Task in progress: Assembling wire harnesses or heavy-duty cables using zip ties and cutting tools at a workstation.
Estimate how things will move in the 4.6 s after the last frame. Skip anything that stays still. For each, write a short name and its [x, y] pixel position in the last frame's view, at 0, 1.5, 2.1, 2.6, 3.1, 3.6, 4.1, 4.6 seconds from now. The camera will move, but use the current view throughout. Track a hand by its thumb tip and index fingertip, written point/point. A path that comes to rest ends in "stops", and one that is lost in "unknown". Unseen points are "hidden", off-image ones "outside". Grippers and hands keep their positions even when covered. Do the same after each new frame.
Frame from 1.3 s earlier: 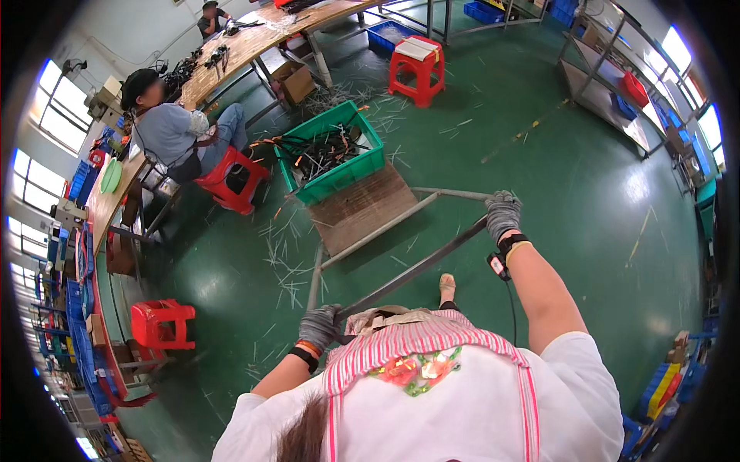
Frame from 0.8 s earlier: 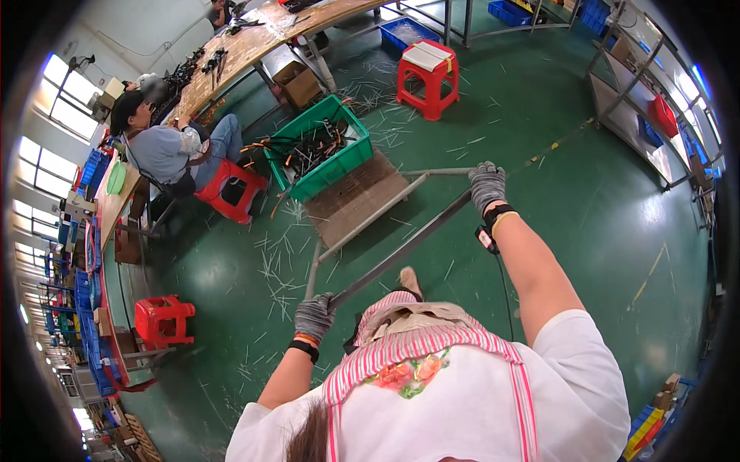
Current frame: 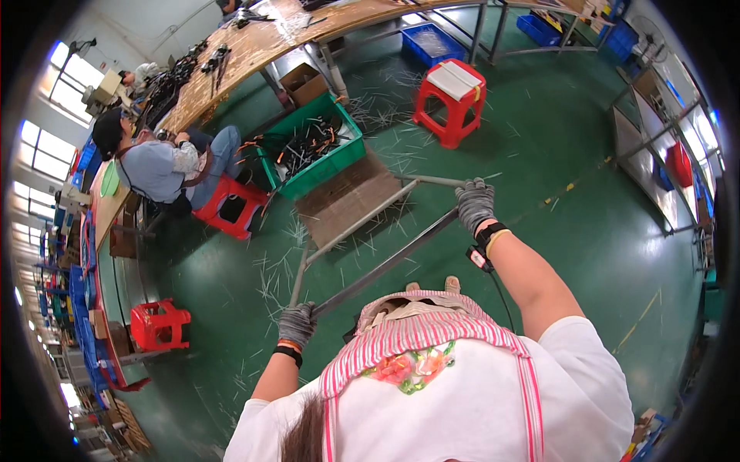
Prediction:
metal platform cart with green crate: [349, 203] [335, 189] [329, 187] [335, 168] stops
left hand: [312, 316]/[311, 305] [267, 285]/[265, 279] [430, 188]/[422, 162] unknown
right hand: [461, 197]/[462, 190] [427, 188]/[420, 172] [544, 278]/[545, 274] [551, 188]/[551, 188] [558, 185]/[560, 189] [533, 130]/[534, 132] [517, 93]/[519, 96] [486, 74]/[489, 77]

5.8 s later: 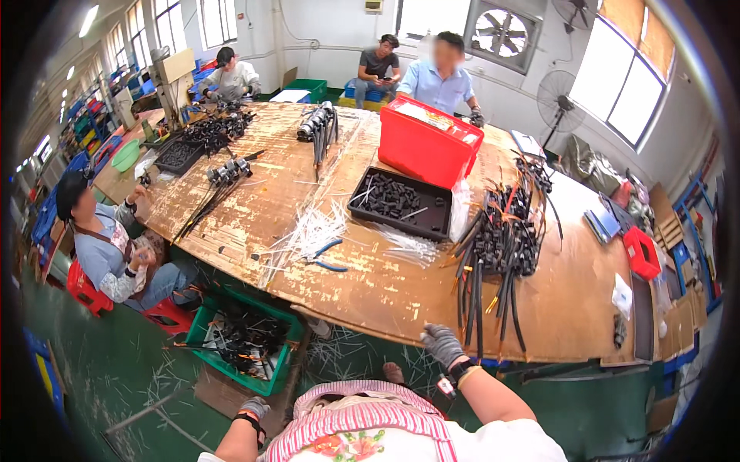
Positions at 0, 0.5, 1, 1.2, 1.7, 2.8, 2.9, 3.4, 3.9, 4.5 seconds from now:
red plastic stool with white pad: hidden hidden hidden hidden hidden [383, 436] [380, 438] [338, 417] hidden hidden
left hand: [270, 408]/[263, 402] [321, 415]/[313, 413] [319, 394]/[312, 393] [310, 391]/[304, 389] [336, 410]/[327, 411] [403, 424]/[401, 422] [399, 422]/[396, 421] [349, 389]/[347, 388] [313, 360]/[312, 360] [302, 349]/[301, 348]
right hand: [422, 336]/[426, 329] [411, 318]/[405, 299] [412, 321]/[407, 297] [405, 314]/[404, 290] [412, 314]/[411, 291] [423, 304]/[417, 283] [421, 305]/[415, 283] [419, 317]/[415, 297] [421, 322]/[416, 303] [416, 310]/[412, 291]

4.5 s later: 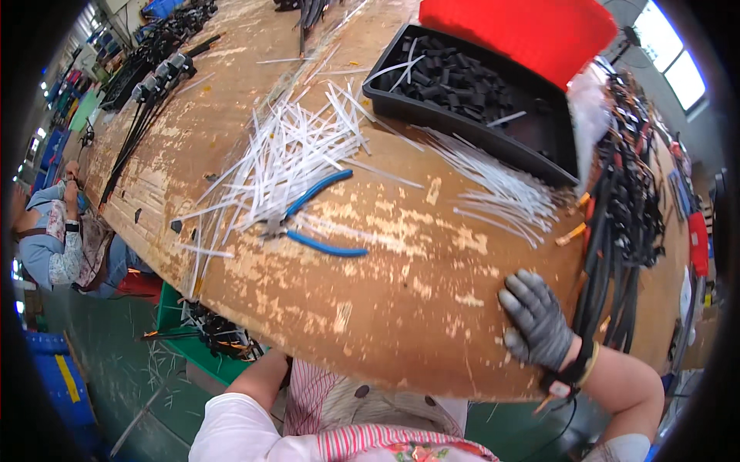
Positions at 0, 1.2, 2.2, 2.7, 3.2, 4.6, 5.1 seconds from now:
blue-handled cutting pliers: [305, 219] [305, 219] [409, 279] [417, 278] [429, 273] stops
large bunch of white zip ties: [289, 159] [289, 159] [304, 151] [309, 170] [305, 184] stops
left hand: [300, 330]/[300, 325] [305, 190]/[297, 147] [303, 199]/[267, 139] [291, 224]/[257, 171] [237, 215]/[209, 193] [209, 217]/[198, 214] [219, 225]/[213, 213]
right hand: [508, 336]/[505, 294] [332, 246]/[324, 179] [422, 290]/[429, 259] [427, 294]/[436, 259] [437, 286]/[447, 257] stops

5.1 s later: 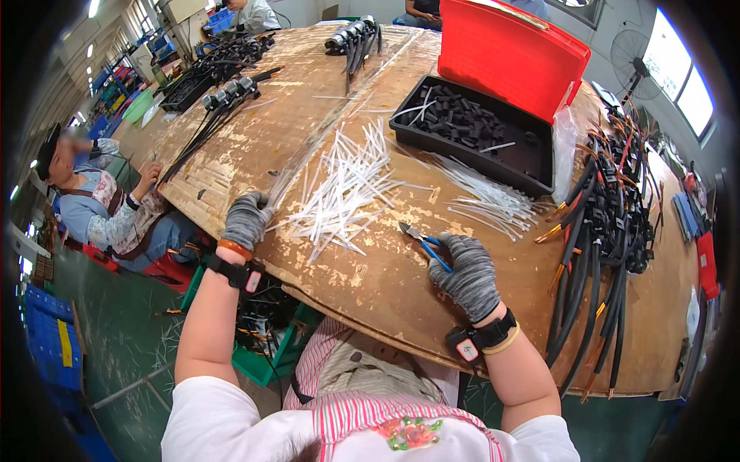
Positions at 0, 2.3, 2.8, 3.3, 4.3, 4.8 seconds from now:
large bunch of white zip ties: [343, 191] [340, 193] [337, 201] [351, 218] [355, 197] [351, 197]
left hand: [272, 210]/[268, 201] [352, 160]/[342, 141] [335, 165]/[322, 146] [341, 208]/[323, 174] [345, 201]/[340, 196] [351, 208]/[330, 191]
right hand: [436, 262]/[444, 240] [433, 268]/[442, 242] [414, 270]/[419, 244] [384, 212]/[371, 228] [406, 203]/[400, 208] [418, 196]/[420, 190]

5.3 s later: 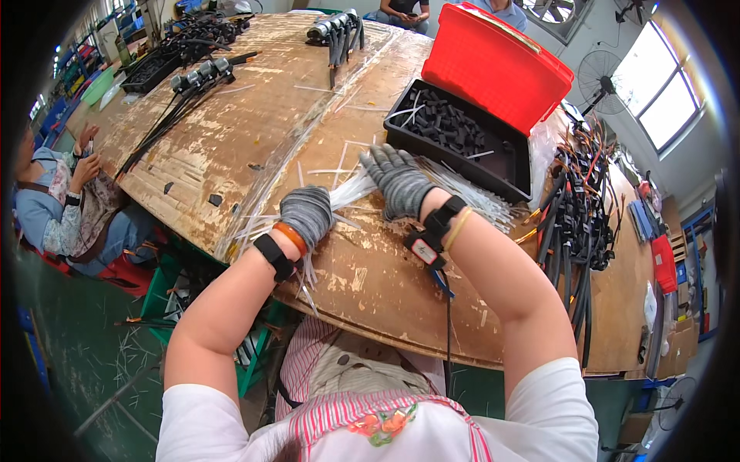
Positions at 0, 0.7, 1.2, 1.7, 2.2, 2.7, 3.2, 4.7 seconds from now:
large bunch of white zip ties: [338, 199] [333, 195] [313, 152] [312, 150] [332, 158] [353, 154] [459, 222] hidden
left hand: [325, 208]/[320, 205] [322, 203]/[316, 197] [302, 164]/[293, 160] [311, 142]/[329, 146] [342, 153]/[356, 154] [351, 142]/[367, 142] [448, 212]/[458, 203] [461, 380]/[451, 387]
right hand: [386, 214]/[365, 155] [359, 179]/[353, 167] [351, 155]/[362, 144] [313, 169]/[317, 168] [327, 202]/[317, 183] [343, 179]/[341, 193] [459, 275]/[446, 289] [538, 355]/[531, 352]

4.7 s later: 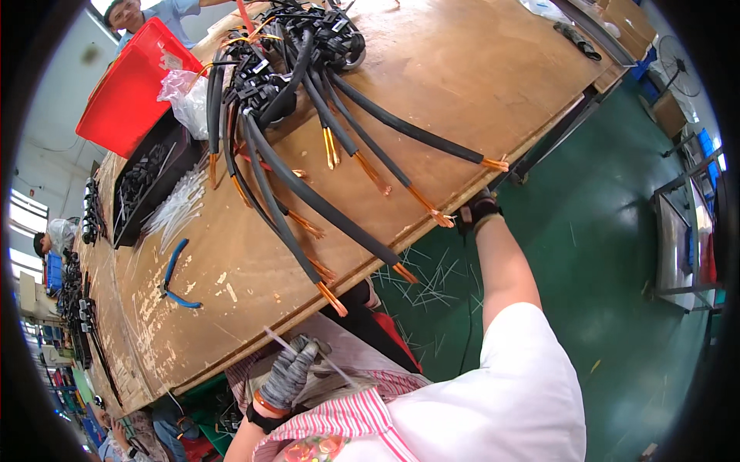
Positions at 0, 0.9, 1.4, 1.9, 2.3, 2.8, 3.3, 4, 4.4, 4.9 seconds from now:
small bunch of white zip ties: [303, 352] [153, 368] [157, 361] [158, 353] [157, 340] [141, 323] [156, 304] [155, 319] [146, 312] [147, 311]
single white zip tie: hidden [132, 336] [132, 336] [132, 336] [132, 336] [132, 336] [132, 336] [132, 336] [121, 322] hidden
left hand: [314, 345]/[327, 352] [163, 382]/[149, 385] [168, 380]/[165, 383] [149, 381]/[145, 383] [164, 352]/[162, 356] [164, 345]/[161, 340] [138, 342]/[144, 334] [146, 337]/[144, 343] [132, 339]/[134, 342] [141, 335]/[141, 340]
right hand: [472, 170]/[466, 174] [469, 200]/[453, 201] [397, 219]/[382, 206] [215, 300]/[226, 287] [164, 337]/[164, 336] [144, 348]/[146, 340] [148, 287]/[151, 303] [150, 316]/[154, 324] [146, 317]/[150, 324] [143, 307]/[153, 322]

